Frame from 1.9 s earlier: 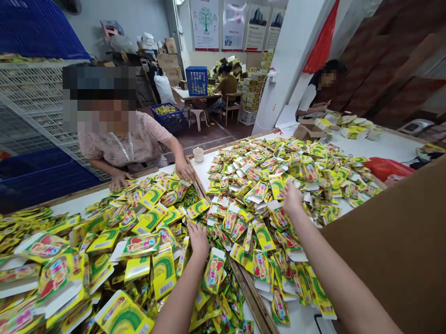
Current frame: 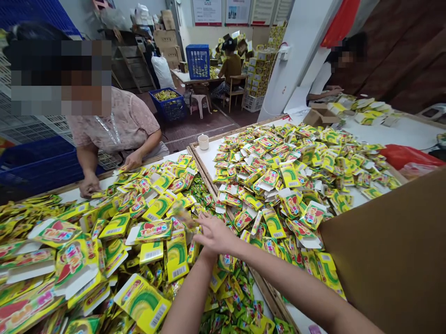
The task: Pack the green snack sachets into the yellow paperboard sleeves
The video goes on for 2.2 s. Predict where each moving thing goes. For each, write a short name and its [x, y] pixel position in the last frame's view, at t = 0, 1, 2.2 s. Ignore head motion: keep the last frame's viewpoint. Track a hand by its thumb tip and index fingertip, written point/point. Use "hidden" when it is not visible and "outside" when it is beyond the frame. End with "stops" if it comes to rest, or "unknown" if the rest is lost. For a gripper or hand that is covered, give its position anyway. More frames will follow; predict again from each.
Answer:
left hand: [228, 222]/[221, 216] [219, 229]/[215, 220] [195, 274]/[187, 257]
right hand: [208, 224]/[206, 219] [218, 200]/[225, 196] [117, 327]/[130, 264]

